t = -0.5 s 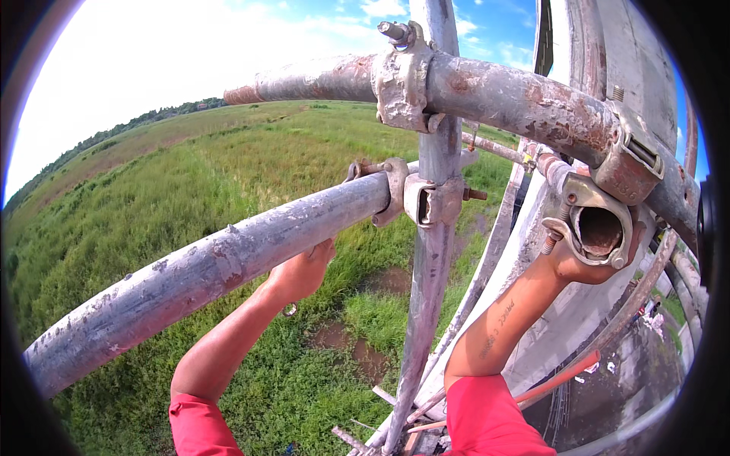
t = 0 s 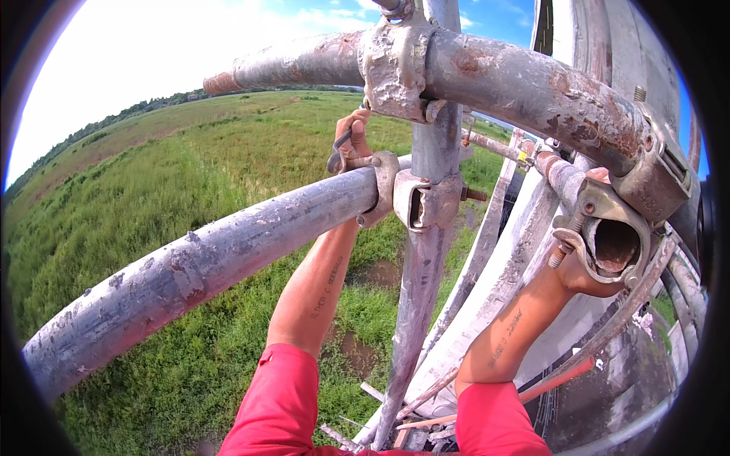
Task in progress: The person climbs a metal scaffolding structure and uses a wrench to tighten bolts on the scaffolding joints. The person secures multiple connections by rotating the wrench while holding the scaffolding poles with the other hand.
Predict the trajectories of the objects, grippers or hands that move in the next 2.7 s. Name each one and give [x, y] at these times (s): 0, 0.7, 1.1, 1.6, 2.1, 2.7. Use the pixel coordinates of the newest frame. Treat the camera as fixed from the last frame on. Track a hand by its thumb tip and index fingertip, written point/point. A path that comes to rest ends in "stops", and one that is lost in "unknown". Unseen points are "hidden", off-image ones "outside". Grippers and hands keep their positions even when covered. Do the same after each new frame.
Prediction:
metal wrench: [346, 136] [334, 169] [318, 174] [287, 244] [357, 160] [308, 230]
left hand: [367, 139]/[368, 129] [292, 228]/[283, 239] [277, 223]/[289, 214] [311, 236]/[307, 216] [390, 162]/[391, 153] [322, 218]/[326, 219]
right hand: [597, 213]/[642, 217] [630, 229]/[607, 178] [627, 230]/[603, 181] [609, 218]/[636, 213] [596, 224]/[648, 233] [636, 221]/[607, 171]

